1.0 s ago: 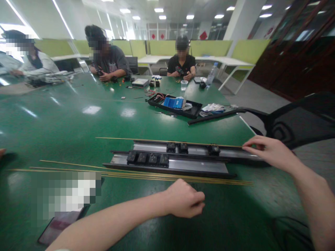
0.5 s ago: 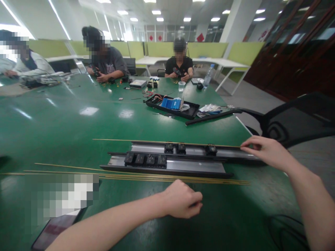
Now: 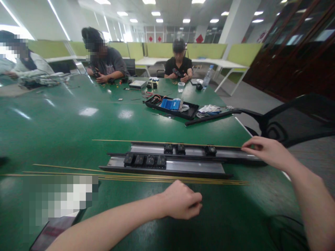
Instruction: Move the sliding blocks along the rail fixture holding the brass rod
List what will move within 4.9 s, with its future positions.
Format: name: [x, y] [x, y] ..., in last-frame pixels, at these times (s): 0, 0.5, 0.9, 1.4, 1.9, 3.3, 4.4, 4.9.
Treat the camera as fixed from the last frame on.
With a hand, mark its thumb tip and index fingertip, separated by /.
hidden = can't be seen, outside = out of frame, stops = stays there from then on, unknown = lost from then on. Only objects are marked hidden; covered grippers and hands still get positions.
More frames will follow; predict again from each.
right hand: [241, 149]/[243, 149] [242, 149]/[245, 149] [244, 149]/[248, 148] [246, 149]/[249, 148] [247, 149]/[251, 149] [256, 149]/[262, 149] [259, 149]/[267, 149] [260, 149]/[268, 149]

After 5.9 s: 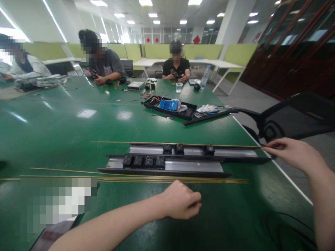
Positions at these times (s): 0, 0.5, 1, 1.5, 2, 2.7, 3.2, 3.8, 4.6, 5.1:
right hand: [261, 147]/[268, 147] [262, 147]/[270, 147] [264, 147]/[272, 147] [268, 147]/[276, 148] [270, 147]/[279, 148] [274, 146]/[285, 148] [278, 144]/[286, 146] [283, 144]/[291, 145] [295, 146]/[300, 146] [298, 148]/[304, 146]

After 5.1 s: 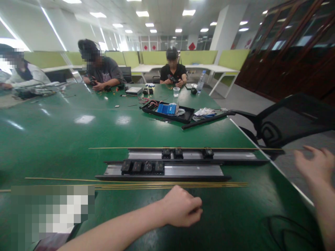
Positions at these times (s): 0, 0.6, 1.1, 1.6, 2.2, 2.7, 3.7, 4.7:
right hand: [295, 149]/[300, 146] [294, 149]/[302, 148] [295, 148]/[312, 148] unknown

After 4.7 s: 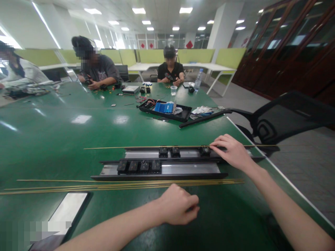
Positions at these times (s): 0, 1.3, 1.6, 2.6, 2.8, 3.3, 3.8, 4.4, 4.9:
right hand: [212, 147]/[211, 148] [217, 147]/[215, 148] [218, 147]/[217, 148] [221, 147]/[221, 148] [221, 147]/[221, 148] [223, 147]/[223, 148] [227, 146]/[228, 147] [231, 147]/[231, 147] [233, 147]/[233, 147]

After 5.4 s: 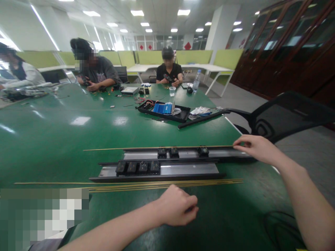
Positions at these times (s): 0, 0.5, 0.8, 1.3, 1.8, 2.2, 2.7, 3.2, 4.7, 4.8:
right hand: [234, 147]/[234, 147] [236, 146]/[237, 147] [238, 146]/[239, 147] [239, 146]/[242, 147] [242, 146]/[244, 147] [245, 146]/[246, 146] [247, 146]/[248, 146] [250, 146]/[250, 145] [254, 146]/[257, 145] [255, 146]/[257, 145]

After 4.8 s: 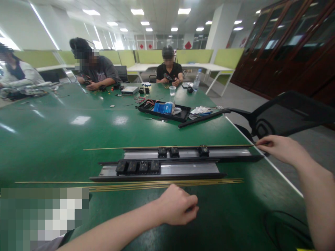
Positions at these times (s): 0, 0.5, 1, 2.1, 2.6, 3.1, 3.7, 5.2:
right hand: [256, 145]/[258, 145] [258, 145]/[261, 145] [262, 144]/[264, 144] [267, 143]/[270, 144] [269, 142]/[274, 144] [273, 143]/[279, 144] [276, 143]/[282, 144] [281, 144]/[293, 143]

